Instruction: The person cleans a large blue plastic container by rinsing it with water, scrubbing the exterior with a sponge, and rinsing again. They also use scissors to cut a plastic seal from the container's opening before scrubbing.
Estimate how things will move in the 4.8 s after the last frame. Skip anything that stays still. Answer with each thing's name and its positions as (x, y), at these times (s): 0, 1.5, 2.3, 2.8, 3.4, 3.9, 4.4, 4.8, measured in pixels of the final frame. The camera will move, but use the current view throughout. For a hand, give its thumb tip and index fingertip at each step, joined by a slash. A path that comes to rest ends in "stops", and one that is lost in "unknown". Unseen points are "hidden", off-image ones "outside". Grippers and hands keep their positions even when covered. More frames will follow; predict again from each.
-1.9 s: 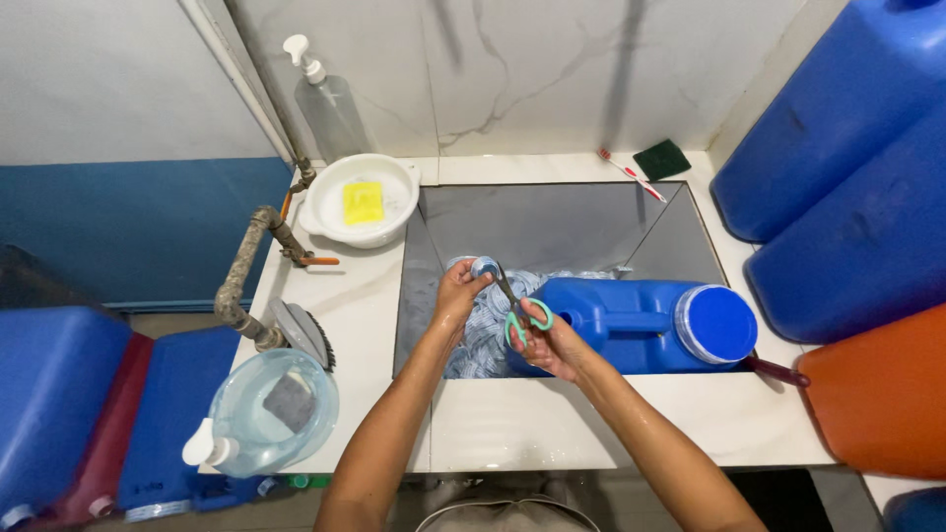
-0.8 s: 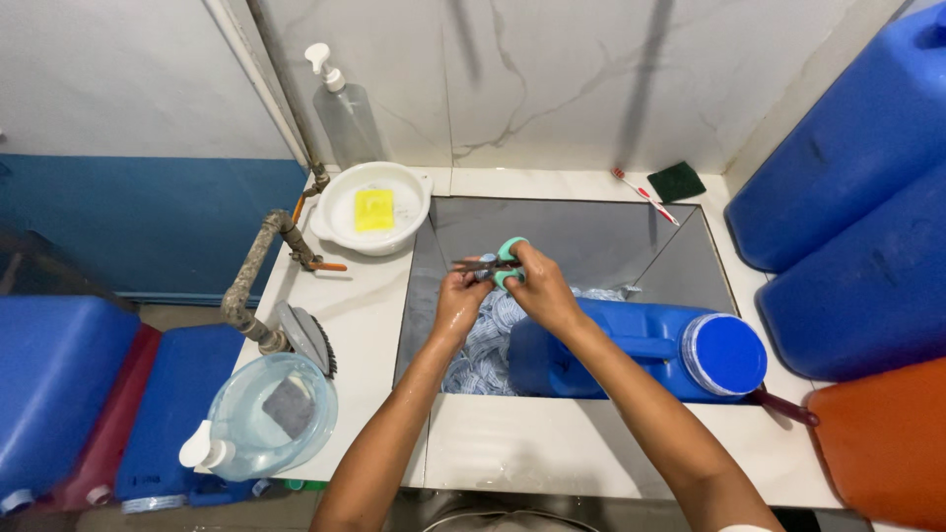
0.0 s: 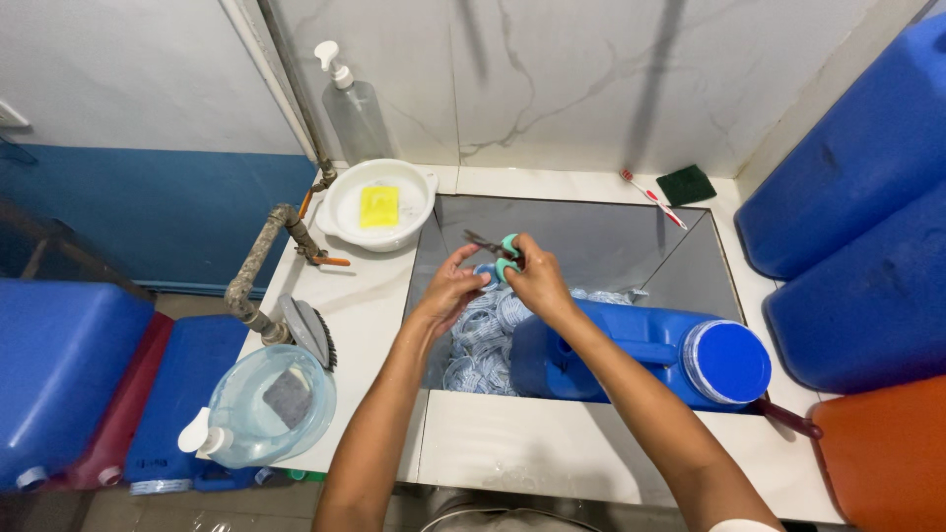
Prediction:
large blue plastic jug: (621, 355) (527, 346) (506, 351) (503, 346) (499, 344) (488, 342) (489, 346) (492, 350)
mint-handled scissors: (500, 253) (647, 325) (566, 248) (542, 298) (589, 330) (610, 278) (520, 289) (606, 293)
small blue cap: (483, 273) (363, 305) stops
large blue screw lid: (729, 362) (597, 343) (563, 345) stops
white-blue plastic seal ring: (693, 365) (582, 376) (579, 369) (577, 374) (549, 380) (571, 364) (571, 359) (568, 366)
left hand: (491, 279)/(482, 247) (564, 310)/(567, 296) (531, 345)/(505, 319) (529, 362)/(520, 367) (546, 315)/(516, 315) (575, 326)/(550, 293) (528, 330)/(517, 351) (563, 320)/(545, 295)
right hand: (505, 265)/(513, 248) (618, 320)/(616, 309) (551, 238)/(541, 239) (532, 306)/(541, 300) (573, 325)/(565, 304) (590, 276)/(576, 267) (511, 294)/(513, 293) (585, 291)/(581, 275)

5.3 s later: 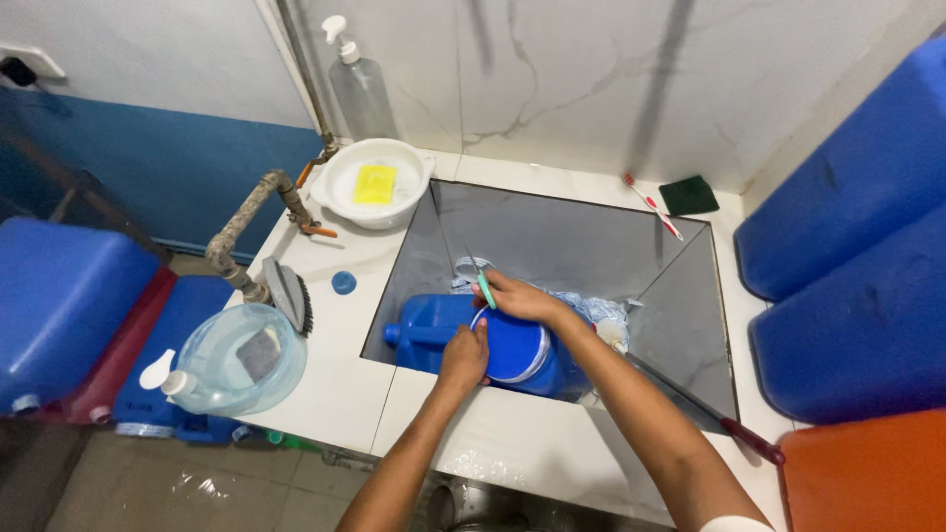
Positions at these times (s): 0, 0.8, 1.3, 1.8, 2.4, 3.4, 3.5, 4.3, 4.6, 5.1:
large blue plastic jug: (466, 341) (488, 356) (488, 356) (488, 356) (488, 356) (488, 356) (488, 356) (488, 356) (488, 356) (484, 347)
mint-handled scissors: (483, 284) (540, 281) (494, 226) (472, 193) (554, 214) (528, 171) stops
large blue screw lid: (511, 344) (510, 262) (481, 262) (460, 231) (427, 200) (440, 263) (441, 268) (480, 249) (463, 232) (349, 252)
yellow sponge: (375, 185) (375, 185) (375, 185) (375, 185) (375, 185) (346, 194) (358, 166) (471, 204) (469, 189) (496, 295)
white-blue plastic seal ring: (538, 361) (490, 236) (480, 237) (465, 236) (525, 269) hidden hidden hidden hidden hidden
left hand: (484, 320)/(477, 343) (506, 246)/(502, 233) (484, 242)/(483, 227) (453, 224)/(453, 208) (416, 205)/(410, 187) (401, 236)/(428, 234) (401, 239)/(432, 236) (443, 218)/(471, 217) (452, 223)/(462, 233) (391, 264)/(391, 256)
right hand: (475, 286)/(479, 292) (549, 275)/(540, 309) (505, 239)/(509, 212) (477, 205)/(483, 190) (552, 217)/(565, 219) (344, 199)/(342, 177) (359, 172)/(355, 154) (468, 214)/(468, 212) (466, 192)/(469, 190) (489, 313)/(483, 301)

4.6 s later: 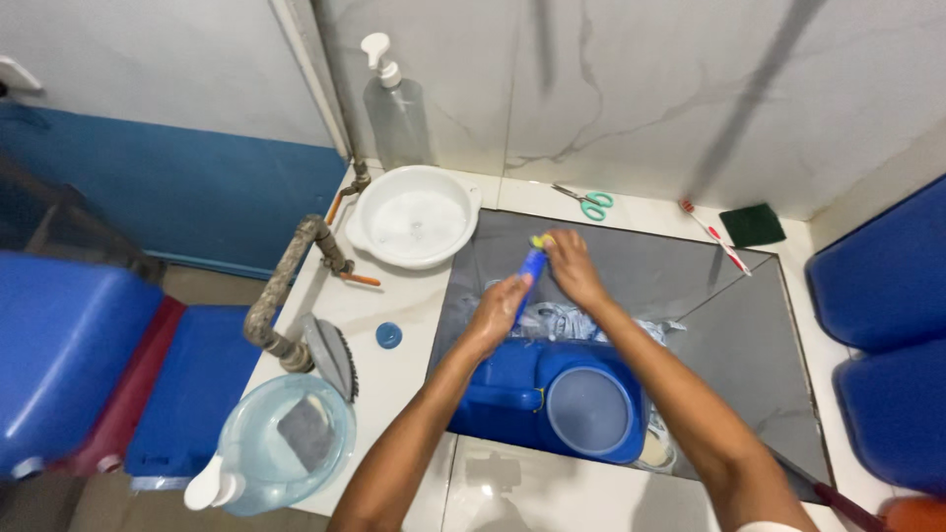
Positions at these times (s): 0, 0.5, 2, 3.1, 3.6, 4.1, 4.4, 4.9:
large blue plastic jug: (542, 399) (537, 395) (529, 392) (563, 357) (533, 371) (534, 369) (531, 361) (568, 345)
large blue screw lid: (528, 282) (403, 308) stops
translucent round inner lid: (588, 409) (588, 409) (595, 422) (406, 342) hidden hidden hidden (388, 363)
yellow sponge: (541, 241) (576, 363) (612, 359) (588, 298) (467, 222) (407, 216) (501, 250) (604, 246)
left hand: (527, 284)/(534, 291) (459, 330)/(458, 320) (585, 396)/(587, 386) (552, 319)/(532, 310) (498, 331)/(478, 327) (498, 344)/(476, 331) (499, 340)/(481, 330) (435, 372)/(429, 345)
right hand: (543, 248)/(541, 243) (577, 394)/(566, 375) (629, 372)/(621, 360) (587, 302)/(599, 286) (477, 233)/(472, 217) (414, 227)/(410, 213) (507, 271)/(505, 247) (615, 256)/(603, 237)

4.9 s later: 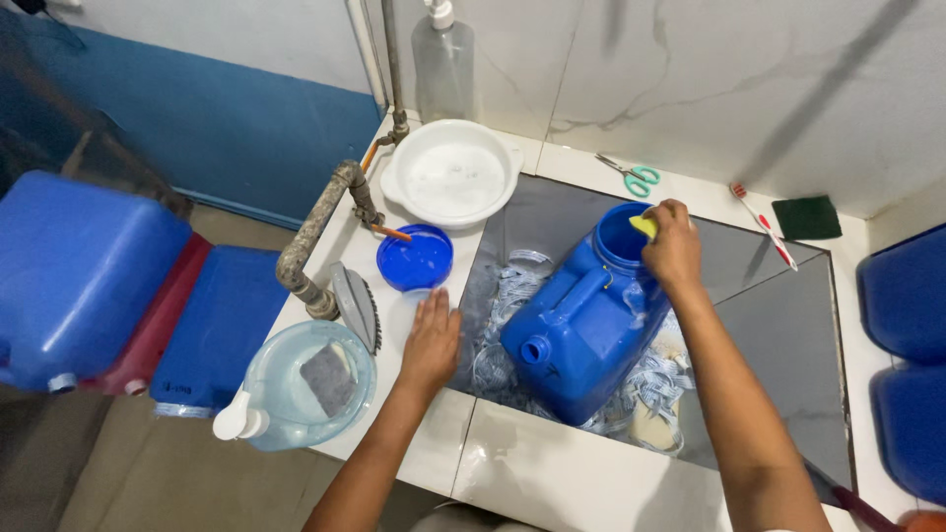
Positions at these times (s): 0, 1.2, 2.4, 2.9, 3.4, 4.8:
large blue plastic jug: (588, 325) (579, 315) (565, 313) (565, 314) (636, 315) (626, 330)
yellow sponge: (645, 226) (544, 345) (630, 335) (642, 327) (696, 288) (664, 253)
left hand: (456, 334)/(453, 306) (530, 277)/(508, 279) (514, 268)/(491, 275) (515, 272)/(493, 285) (617, 287)/(595, 292) (616, 297)/(606, 266)
right hand: (657, 238)/(647, 216) (561, 352)/(556, 332) (613, 331)/(631, 314) (630, 313)/(623, 322) (706, 271)/(688, 271) (673, 249)/(658, 250)

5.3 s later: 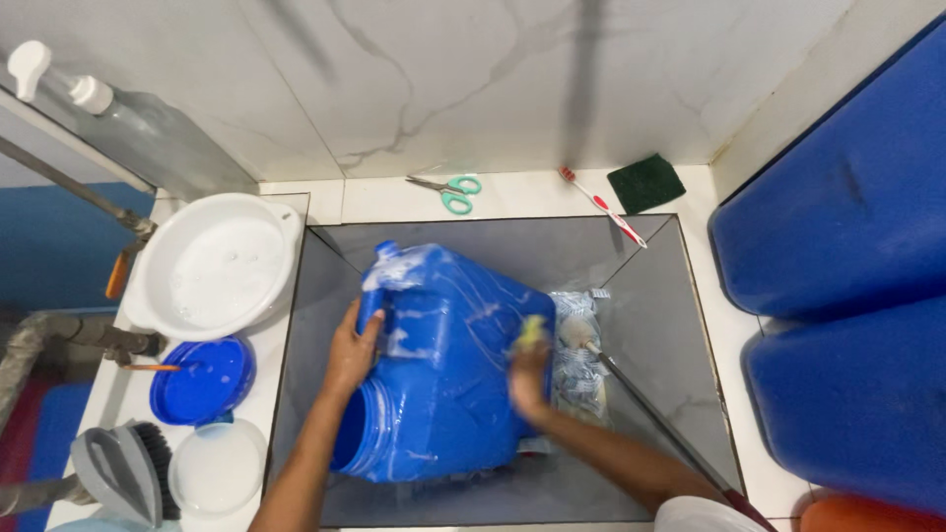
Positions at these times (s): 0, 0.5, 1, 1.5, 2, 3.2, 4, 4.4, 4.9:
large blue plastic jug: (440, 366) (442, 354) (471, 368) (465, 362) (485, 388) (427, 361) (454, 377) (465, 390) (483, 390)
yellow sponge: (531, 332) (527, 342) (505, 354) (474, 371) (533, 260) (468, 398) (510, 288) (450, 292) (491, 273)
left hand: (379, 309)/(368, 289) (392, 298)/(369, 282) (483, 308)/(472, 268) (439, 292)/(413, 258) (463, 366)/(428, 342) (350, 357)/(341, 368) (385, 384)/(374, 369) (386, 400)/(370, 380) (439, 369)/(425, 351)
right hand: (532, 329)/(529, 320) (513, 353)/(519, 332) (479, 344)/(484, 329) (477, 395)/(477, 350) (560, 266)/(545, 259) (457, 416)/(462, 405) (523, 294)/(531, 273) (484, 310)/(473, 294) (511, 276)/(506, 263)

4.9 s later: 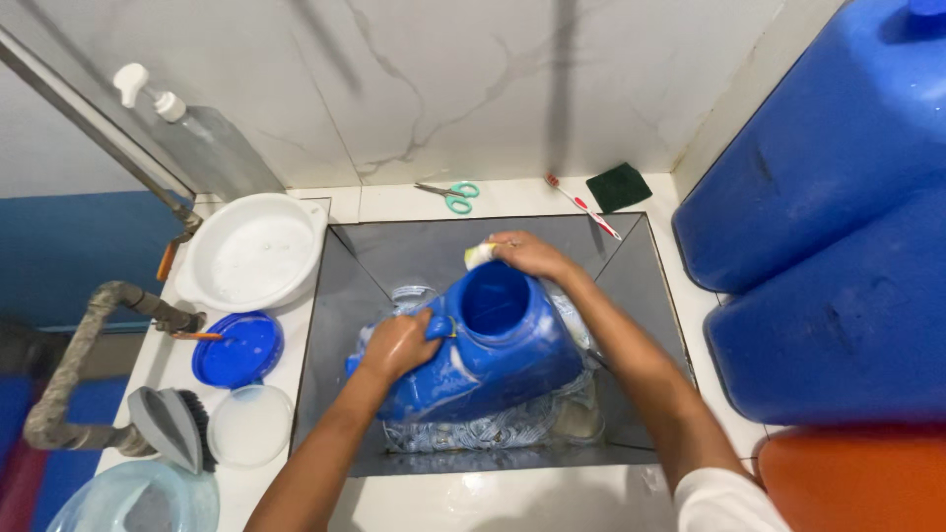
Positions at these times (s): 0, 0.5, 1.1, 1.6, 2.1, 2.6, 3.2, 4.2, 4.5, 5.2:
large blue plastic jug: (476, 349) (495, 347) (501, 348) (495, 356) (456, 341) (448, 339) (475, 334) (451, 352) (457, 355) (442, 342)
yellow sponge: (479, 254) hidden hidden hidden (427, 242) hidden hidden (421, 243) (431, 264) (450, 306)
orange valve lever: (166, 262) (166, 262) (152, 249) (141, 248) (130, 247) stops
left hand: (437, 331)/(424, 318) (492, 327)/(478, 310) (179, 232)/(170, 246) (176, 225)/(134, 233) (435, 326)/(414, 304) (414, 329)/(402, 312) (450, 309)/(452, 294) (428, 332)/(424, 312) (424, 335)/(423, 322) (424, 307)/(427, 310)
right hand: (496, 255)/(492, 246) (470, 260)/(499, 271) (509, 248)/(527, 255) (497, 254)/(512, 261) (409, 216)/(416, 224) (386, 250)/(414, 255) (486, 308)/(513, 294) (430, 285)/(439, 273) (442, 291)/(452, 283) (469, 319)/(458, 304)

